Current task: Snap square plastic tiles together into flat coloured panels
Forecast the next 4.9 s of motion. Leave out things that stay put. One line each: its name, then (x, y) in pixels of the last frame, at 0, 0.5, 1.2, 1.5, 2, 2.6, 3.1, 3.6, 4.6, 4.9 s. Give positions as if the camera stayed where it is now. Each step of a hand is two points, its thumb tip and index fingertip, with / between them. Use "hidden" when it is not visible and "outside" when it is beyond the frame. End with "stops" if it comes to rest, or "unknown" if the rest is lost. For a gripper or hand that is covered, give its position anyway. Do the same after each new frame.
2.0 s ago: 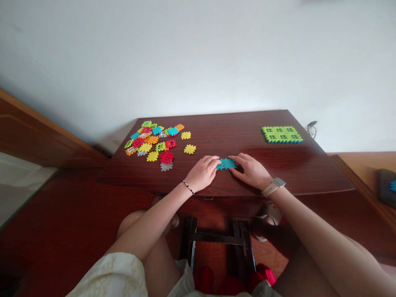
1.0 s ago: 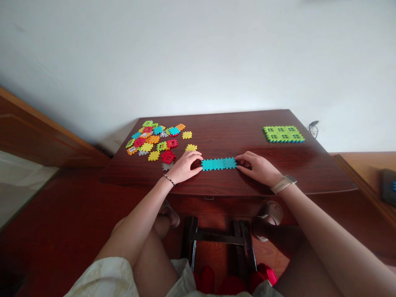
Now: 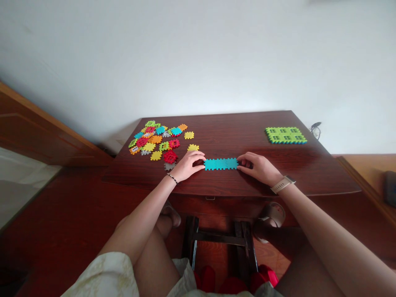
left hand: (204, 167)/(206, 162) (203, 166)/(205, 161) (214, 166)/(213, 164) (215, 166)/(214, 166) (216, 166)/(215, 164) (217, 167)/(216, 167) (217, 167)/(216, 167) (215, 165)/(215, 165) stops
right hand: (238, 167)/(238, 163) (238, 166)/(238, 160) (232, 164)/(231, 164) (232, 165)/(232, 165) (231, 166)/(229, 165) (230, 167)/(229, 168) (229, 168)/(229, 168) (230, 166)/(230, 166) (232, 164)/(231, 163) (234, 163)/(233, 163)

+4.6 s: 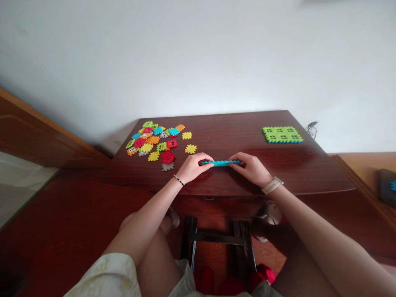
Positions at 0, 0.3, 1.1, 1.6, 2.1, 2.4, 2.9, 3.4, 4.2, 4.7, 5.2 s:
teal square tile: (174, 131) (174, 131) (174, 131) (174, 131) (174, 131) (174, 131) (174, 131) (174, 131) (174, 134) (175, 137) (179, 140)
left hand: (213, 165)/(214, 163) (212, 163)/(212, 163) (210, 162)/(212, 158) (213, 167)/(216, 159) (214, 167)/(217, 162) (214, 167)/(217, 162) (202, 151)/(204, 148) (185, 144)/(182, 138) (186, 143)/(180, 140) (182, 144)/(179, 142) (183, 146)/(180, 143)
right hand: (230, 164)/(229, 163) (232, 163)/(231, 163) (233, 163)/(229, 155) (232, 164)/(226, 157) (231, 164)/(224, 161) stops

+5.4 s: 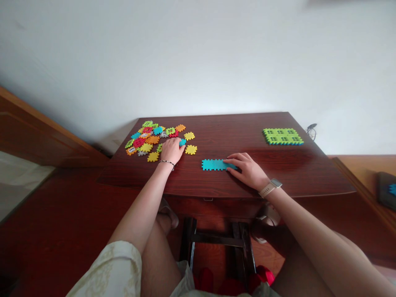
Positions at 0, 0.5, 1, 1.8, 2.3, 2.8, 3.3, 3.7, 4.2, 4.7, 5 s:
teal square tile: (182, 142) (184, 140) (186, 143) (199, 157) (203, 158) (208, 166) (209, 166) (208, 168) (208, 169) stops
left hand: (183, 146)/(182, 143) (184, 146)/(184, 136) (183, 144)/(188, 136) (199, 151)/(200, 149) (201, 154)/(202, 150) (207, 163)/(210, 160) (207, 165)/(212, 161) (211, 171)/(214, 166) (208, 173)/(214, 168) (209, 176)/(214, 170) (209, 177)/(214, 171)
right hand: (229, 168)/(222, 162) (228, 170)/(224, 155) (228, 169)/(224, 153) (229, 167)/(225, 152) (229, 166)/(226, 152) (229, 166)/(225, 155) stops

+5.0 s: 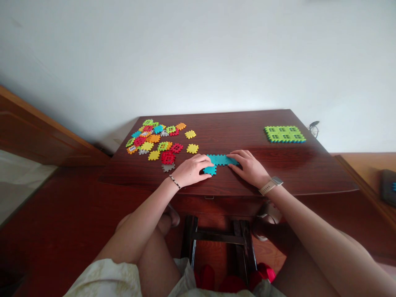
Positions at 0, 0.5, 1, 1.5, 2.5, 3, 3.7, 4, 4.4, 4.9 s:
left hand: (210, 175)/(215, 169) (210, 176)/(215, 170) (210, 177)/(214, 170) (211, 178)/(215, 155) stops

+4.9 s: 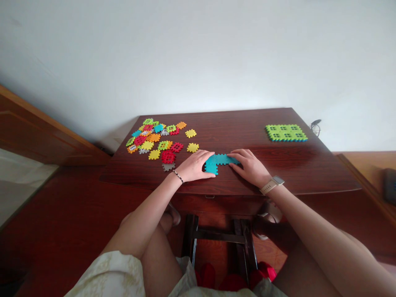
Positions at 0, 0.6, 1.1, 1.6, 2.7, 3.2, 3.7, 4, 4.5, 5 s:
left hand: (215, 177)/(217, 154) (215, 177)/(217, 154) (215, 177)/(217, 154) (215, 177)/(218, 154) (215, 177)/(218, 153) (216, 177)/(218, 159) (215, 172)/(218, 160) (214, 164)/(217, 159) (215, 166)/(217, 159) (212, 160)/(216, 158)

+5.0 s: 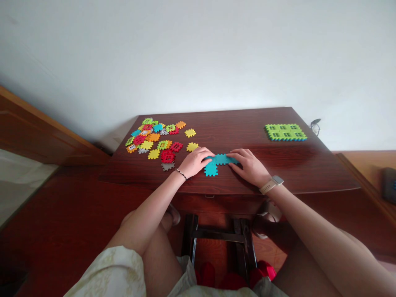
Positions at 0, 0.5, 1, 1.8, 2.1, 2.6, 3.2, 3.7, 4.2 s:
left hand: (212, 160)/(216, 158) (207, 160)/(215, 158) (208, 162)/(215, 156) (214, 163)/(217, 156) (215, 164)/(217, 156) (219, 163)/(220, 155) (225, 159)/(219, 157) (222, 151)/(219, 154) (222, 150)/(219, 152)

